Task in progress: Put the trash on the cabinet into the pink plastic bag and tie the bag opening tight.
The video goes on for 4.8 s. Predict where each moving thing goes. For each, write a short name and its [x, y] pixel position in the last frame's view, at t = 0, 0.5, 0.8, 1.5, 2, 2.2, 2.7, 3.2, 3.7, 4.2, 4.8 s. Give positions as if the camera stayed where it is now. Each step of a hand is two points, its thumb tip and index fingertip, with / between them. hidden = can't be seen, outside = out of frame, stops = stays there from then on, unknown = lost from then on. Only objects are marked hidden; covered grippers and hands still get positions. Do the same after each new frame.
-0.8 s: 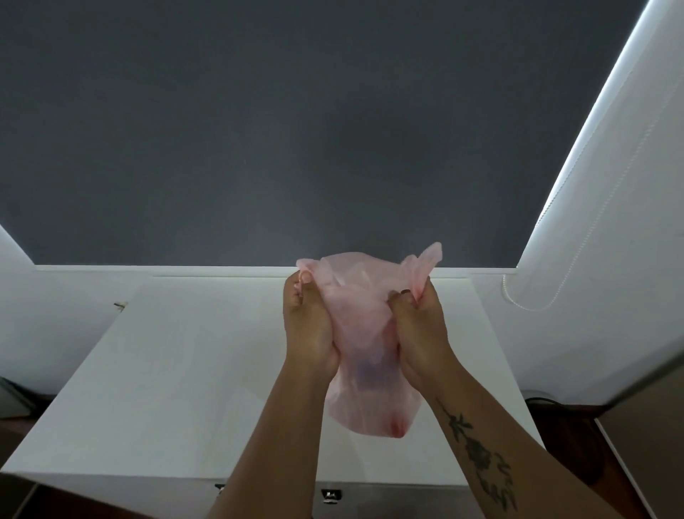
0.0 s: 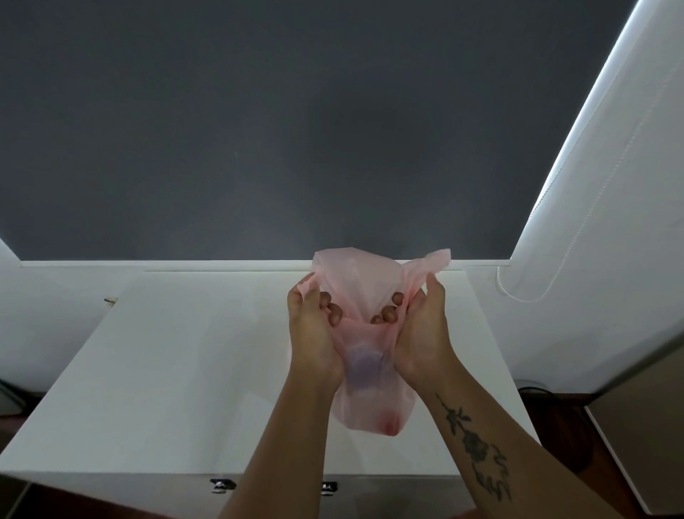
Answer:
pink plastic bag with trash: [368, 340] [370, 339] [369, 341] [372, 341] [373, 346] [374, 345] [371, 347] [376, 351] [379, 351] [372, 351] [370, 349]
left hand: [321, 282]/[331, 281] [334, 276]/[346, 283] [346, 273]/[352, 281] [363, 268]/[374, 281] [338, 256]/[353, 261] [343, 255]/[344, 271] [350, 260]/[353, 277] [331, 255]/[339, 266] [359, 261]/[352, 280] [358, 258]/[346, 280] [345, 263]/[342, 286]
right hand: [418, 277]/[381, 287] [405, 284]/[397, 289] [402, 268]/[386, 280] [377, 276]/[365, 277] [407, 261]/[398, 260] [407, 262]/[399, 268] [377, 279]/[371, 288] [405, 279]/[396, 281] [381, 292]/[384, 318] [373, 304]/[355, 311] [377, 300]/[368, 299]

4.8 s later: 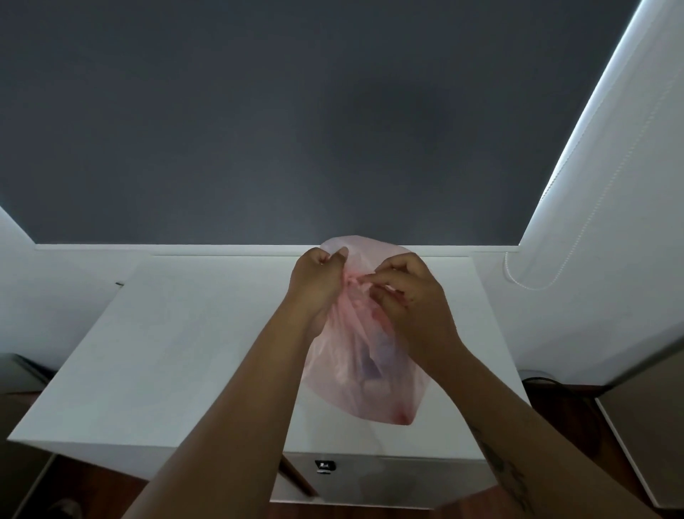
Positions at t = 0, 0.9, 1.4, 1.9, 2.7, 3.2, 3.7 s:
pink plastic bag with trash: [366, 332] [356, 325] [345, 322] [479, 337] outside outside [599, 409]
left hand: [343, 245]/[339, 269] [305, 275]/[291, 279] [329, 288]/[318, 301] [465, 279]/[456, 303] outside [656, 393]/[655, 399] [568, 392]/[572, 393]
right hand: [374, 282]/[365, 281] [377, 286]/[393, 261] [361, 306]/[374, 298] [530, 319]/[541, 330] outside outside [627, 408]/[617, 410]

